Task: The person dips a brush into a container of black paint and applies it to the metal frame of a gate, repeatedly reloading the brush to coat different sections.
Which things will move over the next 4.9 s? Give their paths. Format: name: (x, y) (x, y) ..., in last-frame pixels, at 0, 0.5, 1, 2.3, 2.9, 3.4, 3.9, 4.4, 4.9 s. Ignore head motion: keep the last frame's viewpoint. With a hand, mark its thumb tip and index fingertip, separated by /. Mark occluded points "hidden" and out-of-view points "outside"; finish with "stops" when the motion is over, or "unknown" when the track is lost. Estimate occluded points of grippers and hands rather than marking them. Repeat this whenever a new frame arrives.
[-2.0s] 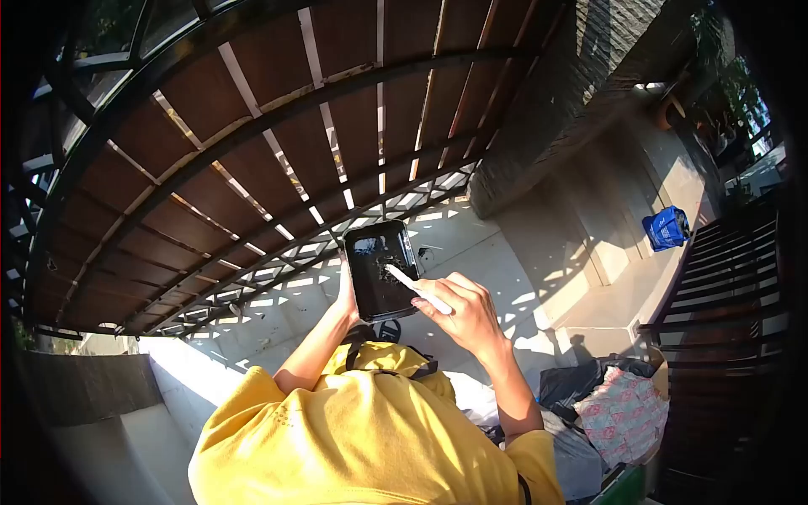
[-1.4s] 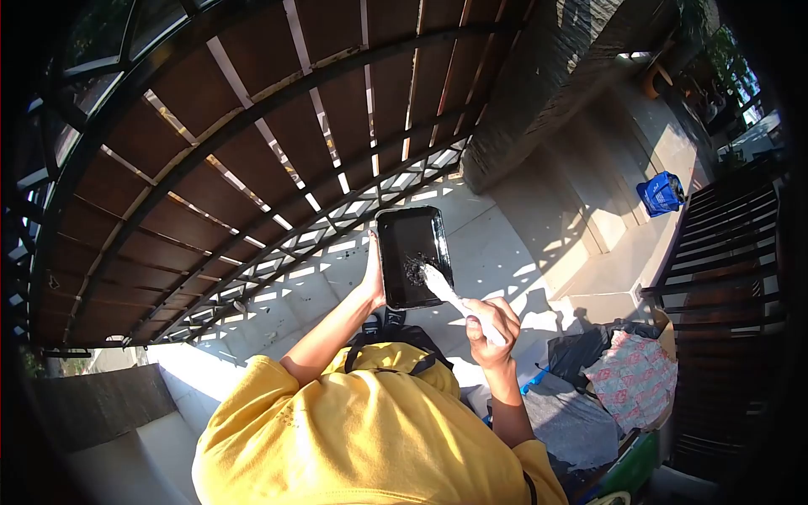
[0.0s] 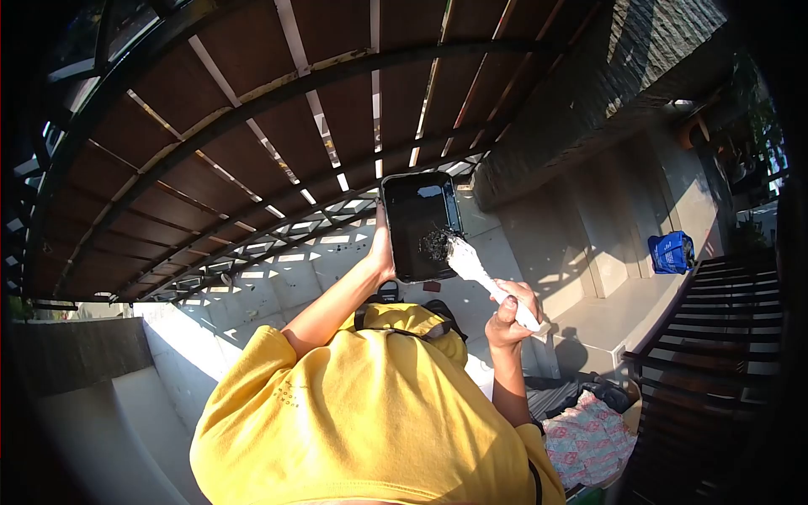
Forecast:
black plastic paint container: (423, 227) (433, 193) (475, 141) (511, 123) (515, 120) (508, 119) (501, 118) (499, 114) (498, 112)
white-handled paintbrush: (481, 275) (493, 227) (545, 139) (571, 132) (573, 128) (568, 126) (565, 117) (561, 105) (557, 102)
left hand: (382, 196)/(439, 204) (389, 167)/(445, 172) (441, 125)/(476, 122) (481, 106)/(512, 112) (485, 101)/(516, 107) (477, 102)/(508, 107) (465, 104)/(497, 107) (466, 98)/(498, 99) (463, 96)/(497, 96)
right hand: (509, 298)/(507, 283) (522, 250)/(520, 235) (568, 147)/(558, 143) (593, 142)/(583, 139) (594, 138)/(585, 134) (593, 132)/(580, 131) (591, 122)/(577, 121) (589, 112)/(575, 111) (583, 106)/(570, 108)

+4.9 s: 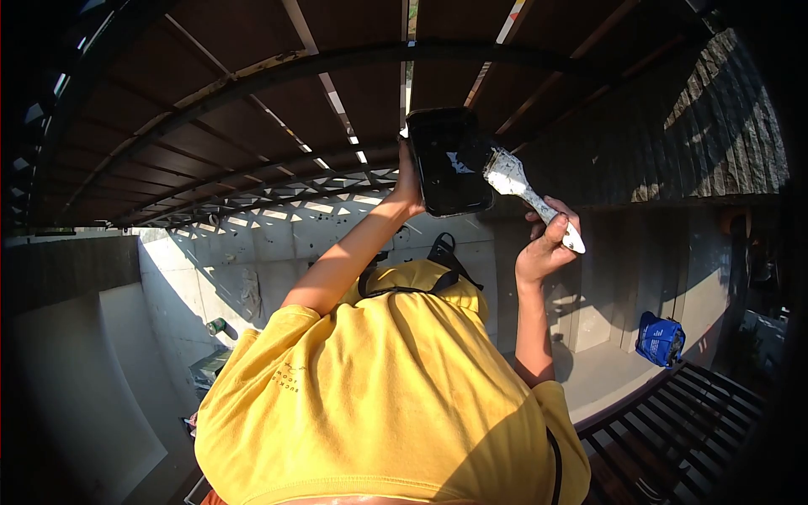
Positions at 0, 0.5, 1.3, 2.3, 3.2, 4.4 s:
black plastic paint container: (449, 162) (441, 165) (441, 165) (434, 164) (449, 148) (480, 111)
white-handled paintbrush: (524, 189) (507, 171) (509, 188) (497, 208) (514, 178) (528, 110)
left hand: (399, 133)/(460, 136) (392, 140)/(449, 143) (390, 138)/(446, 141) (389, 139)/(443, 143) (408, 118)/(461, 126) (454, 91)/(481, 95)
right hand: (563, 216)/(548, 201) (536, 183)/(532, 173) (540, 212)/(536, 200) (522, 239)/(518, 227) (540, 213)/(529, 191) (540, 139)/(539, 130)

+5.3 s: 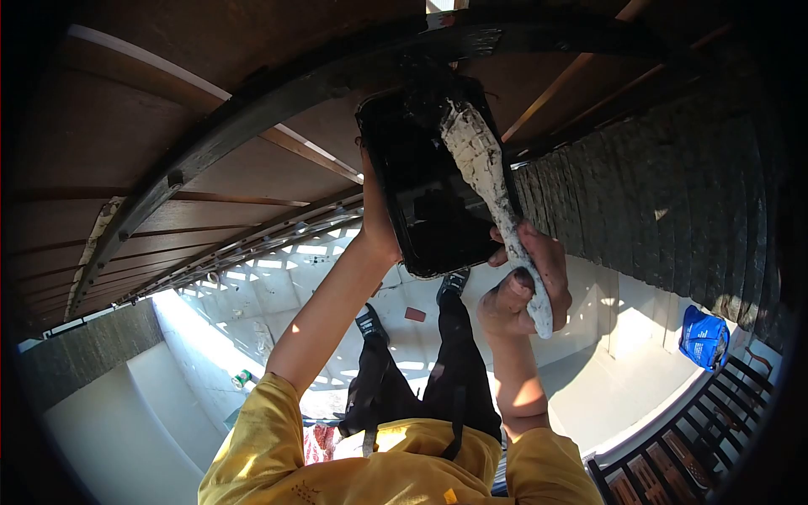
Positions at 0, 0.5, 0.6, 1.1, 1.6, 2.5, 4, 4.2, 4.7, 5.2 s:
black plastic paint container: (434, 177) (441, 173) (440, 173) (436, 176) (443, 169) (491, 167) (484, 171) (459, 180) (393, 206) (359, 211)
white-handled paintbrush: (489, 184) (557, 177) (523, 176) (498, 181) (578, 168) (596, 169) (486, 185) (444, 195) (308, 254) (393, 223)
left hand: (372, 141)/(440, 129) (386, 144)/(440, 140) (385, 142)/(437, 136) (363, 137)/(437, 129) (390, 149)/(439, 141) (420, 126)/(493, 129) (393, 123)/(477, 123) (372, 136)/(463, 142) (315, 178)/(377, 180) (303, 174)/(359, 171)
right hand: (511, 283)/(524, 224) (571, 264)/(578, 213) (542, 274)/(554, 217) (518, 273)/(526, 214) (596, 242)/(598, 201) (616, 252)/(611, 207) (508, 283)/(512, 224) (471, 295)/(475, 235) (333, 315)/(336, 288) (413, 310)/(434, 254)

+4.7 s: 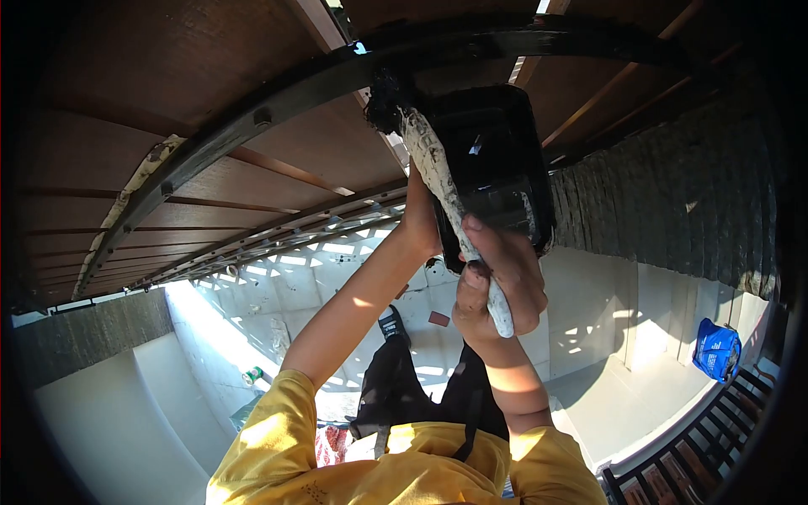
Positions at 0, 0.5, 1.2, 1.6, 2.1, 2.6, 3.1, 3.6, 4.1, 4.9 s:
black plastic paint container: (484, 177) (456, 176) (435, 175) (443, 178) (450, 179) (451, 174) stops
white-handled paintbrush: (444, 191) (524, 170) (416, 191) (524, 173) (510, 179) (526, 179) (536, 190) (502, 187) (532, 175) (538, 177)
left hand: (403, 146)/(476, 149) (400, 136)/(461, 138) (358, 143)/(428, 134) (365, 144)/(450, 138) (394, 142)/(464, 137) (392, 140)/(454, 136) (392, 126)/(472, 121) (376, 132)/(465, 123) (386, 131)/(461, 130) (394, 134)/(455, 128)
right hand: (462, 256)/(473, 224) (548, 244)/(553, 202) (446, 277)/(455, 222) (549, 250)/(554, 207) (535, 247)/(538, 204) (559, 247)/(556, 207) (567, 259)/(562, 220) (538, 270)/(536, 218) (564, 244)/(565, 204) (581, 250)/(572, 206)

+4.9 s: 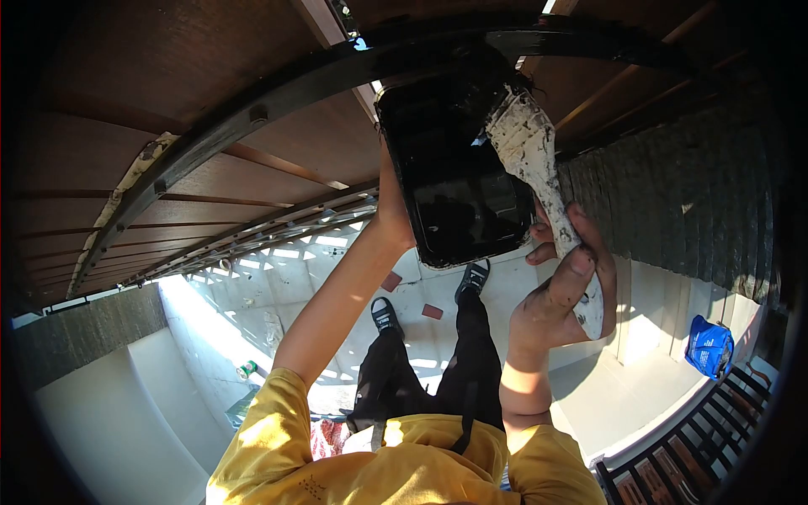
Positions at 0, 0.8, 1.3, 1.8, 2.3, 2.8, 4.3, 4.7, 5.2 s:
black plastic paint container: (454, 170) (454, 173) (456, 171) (456, 167) (501, 166) (568, 159) (558, 152) (560, 151) (543, 150)
white-handled paintbrush: (542, 182) (513, 192) (517, 188) (531, 191) (597, 202) (650, 171) (645, 158) (664, 155) (591, 167)
left hand: (393, 131)/(456, 126) (386, 123)/(472, 120) (391, 128)/(471, 119) (387, 123)/(470, 120) (447, 122)/(515, 129) (513, 109)/(576, 126) (516, 105)/(566, 123) (518, 104)/(570, 123) (497, 122)/(541, 131)
right hand: (583, 256)/(574, 210) (534, 250)/(540, 218) (536, 244)/(544, 218) (569, 263)/(562, 219) (637, 268)/(619, 230) (679, 219)/(665, 194) (669, 211)/(656, 182) (677, 207)/(671, 180) (609, 239)/(611, 199)

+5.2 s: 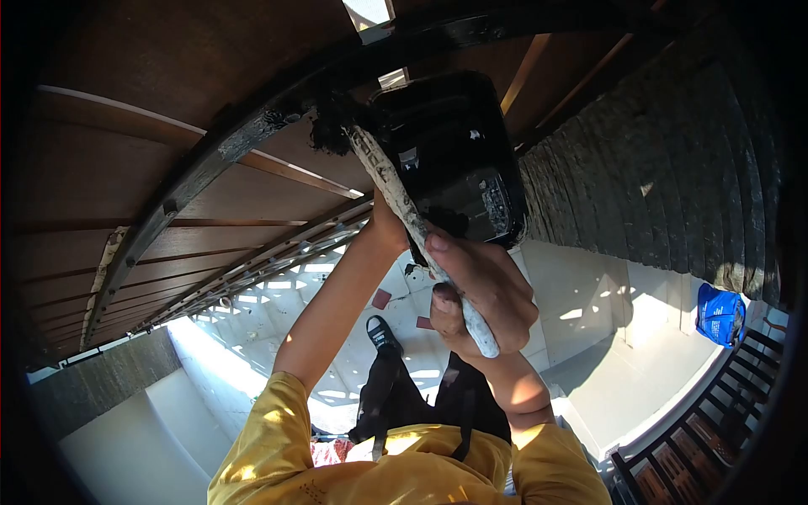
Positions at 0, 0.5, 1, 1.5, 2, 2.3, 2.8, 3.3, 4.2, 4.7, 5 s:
black plastic paint container: (446, 164) (461, 169) (420, 189) (364, 220) (299, 245) (289, 252) (281, 246) (296, 239) (338, 209) stops
white-handled paintbrush: (401, 206) (513, 161) (345, 219) (244, 272) (175, 323) (209, 294) (225, 288) (203, 321) (364, 266) (370, 207) (397, 212)
left hand: (388, 148)/(441, 144) (382, 127)/(468, 128) (343, 154)/(422, 162) (297, 197)/(353, 208) (256, 225)/(287, 257) (231, 227)/(290, 222) (230, 223)/(282, 207) (226, 229)/(287, 210) (273, 183)/(348, 159) (260, 187)/(339, 163) (270, 186)/(335, 167)
right hand: (441, 286)/(441, 236) (518, 232)/(532, 195) (366, 289)/(372, 242) (265, 322)/(264, 288) (196, 361)/(191, 334) (231, 331)/(225, 313) (249, 331)/(241, 309) (228, 361)/(224, 334) (403, 325)/(402, 277) (432, 248)/(413, 209) (469, 261)/(441, 226)

